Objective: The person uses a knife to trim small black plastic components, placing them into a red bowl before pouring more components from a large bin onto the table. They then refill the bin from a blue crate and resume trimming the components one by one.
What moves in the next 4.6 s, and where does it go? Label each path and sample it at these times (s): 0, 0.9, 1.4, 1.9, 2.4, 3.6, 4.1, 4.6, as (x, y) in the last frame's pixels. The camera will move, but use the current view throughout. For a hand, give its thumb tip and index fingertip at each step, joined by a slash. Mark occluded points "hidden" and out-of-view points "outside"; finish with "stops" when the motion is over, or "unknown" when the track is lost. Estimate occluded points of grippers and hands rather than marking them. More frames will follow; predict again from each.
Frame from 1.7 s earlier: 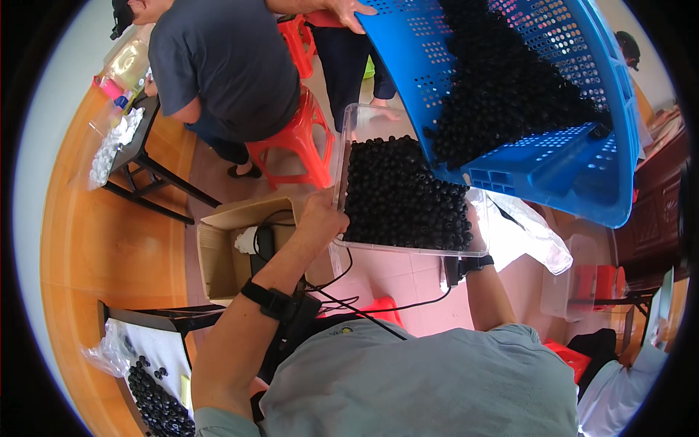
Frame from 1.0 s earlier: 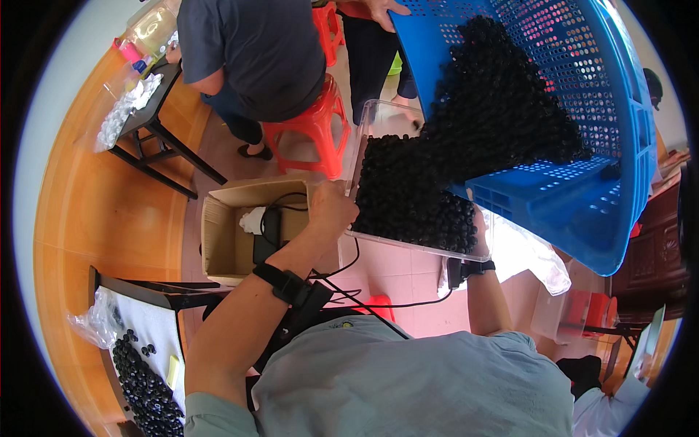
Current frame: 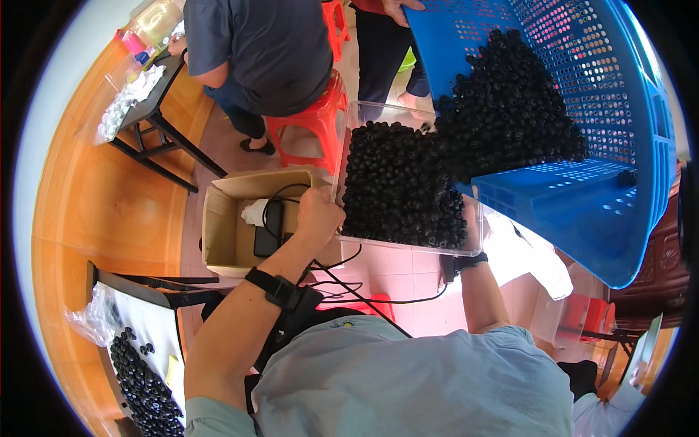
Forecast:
clear plastic bin of black components: (404, 181) (401, 177) (399, 177) (394, 180) (374, 173) hidden (73, 367) (81, 351)
left hand: (339, 217)/(338, 207) (334, 217)/(331, 206) (330, 222)/(331, 205) (325, 228)/(326, 206) (289, 253)/(277, 212) unknown
right hand: (462, 192)/(446, 186) (456, 189)/(441, 184) (454, 193)/(439, 186) (451, 189)/(436, 181) (455, 194)/(441, 184) (37, 245)/(45, 252) (54, 317)/(62, 324) (58, 302)/(69, 308)

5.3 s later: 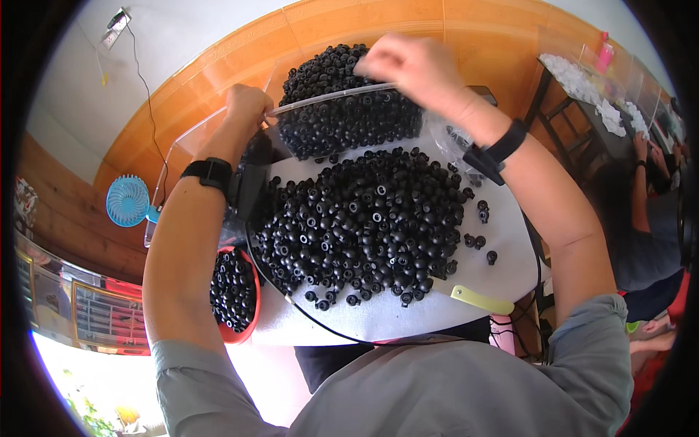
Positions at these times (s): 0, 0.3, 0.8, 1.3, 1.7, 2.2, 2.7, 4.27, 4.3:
left hand: (272, 106)/(265, 105) (277, 108)/(271, 107) (273, 129)/(277, 137) (352, 176)/(347, 156) (367, 167)/(329, 150) (365, 171)/(325, 152) (360, 170)/(323, 149) (360, 275)/(348, 224) (370, 304)/(359, 252)
right hand: (372, 71)/(384, 65) (343, 108)/(361, 96) (335, 90)/(352, 81) (331, 89)/(350, 81) (329, 86)/(348, 80) (325, 88)/(345, 82) (323, 86)/(344, 80) (338, 113)/(351, 107) (338, 113)/(351, 106)

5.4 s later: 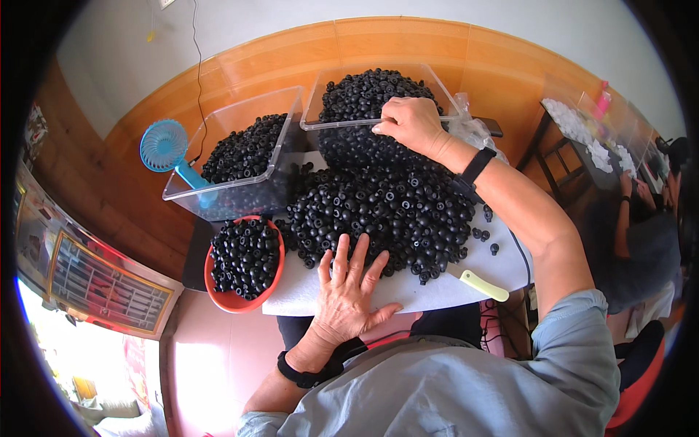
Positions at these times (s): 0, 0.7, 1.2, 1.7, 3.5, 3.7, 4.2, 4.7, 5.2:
knife with pale yellow handle: (476, 282) (476, 282) (466, 272) (476, 274) (451, 274) (450, 275) (439, 290) (421, 286) (411, 290)
small black plastic component: hidden hidden hidden hidden hidden hidden (364, 284) (381, 289) (381, 292)
left hand: (404, 307)/(385, 255) (397, 301)/(378, 254) (373, 290)/(375, 263) (426, 281)/(441, 269) (334, 293)/(333, 287) (341, 280)/(342, 268) (357, 283)/(365, 272) (374, 290)/(387, 276) (380, 296)/(392, 276)
right hand: (376, 127)/(392, 125) (439, 140)/(448, 128) (467, 279)/(470, 268) (489, 278)/(481, 273) (457, 274)/(441, 275) (456, 279)/(440, 280) (443, 283)/(431, 290) (423, 290)/(438, 293) (415, 293)/(439, 296)

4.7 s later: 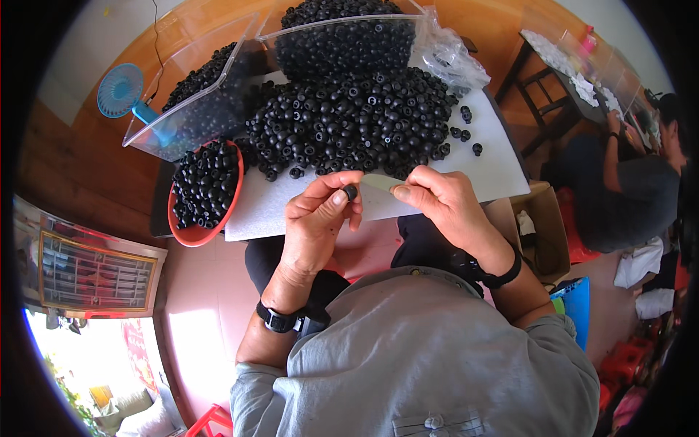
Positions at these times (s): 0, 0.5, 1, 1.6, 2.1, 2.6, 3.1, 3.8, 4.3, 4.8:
knife with pale yellow handle: (395, 188) (385, 193) (385, 196) (392, 197) (392, 213) (420, 194) (437, 190) (440, 193) (437, 198) (447, 208)
red bowl: (205, 191) (205, 191) (205, 191) (205, 191) (205, 191) (208, 191) (212, 192) (212, 194) (210, 203) (246, 184)
left hand: (341, 192)/(355, 177) (349, 201)/(360, 178) (350, 199)/(363, 183) (355, 201)/(367, 181) (347, 206)/(361, 188) (189, 217)/(181, 201) (191, 233)/(191, 231) (198, 237)/(194, 227) (196, 248)/(189, 230) (198, 235)/(193, 198)
right hand: (398, 191)/(416, 197) (389, 195)/(417, 200) (391, 199)/(416, 204) (398, 199)/(423, 205) (400, 214)/(419, 213) (423, 194)/(431, 207) (439, 189)/(437, 205) (442, 192)/(439, 206) (441, 195)/(437, 207) (416, 218)/(428, 204)

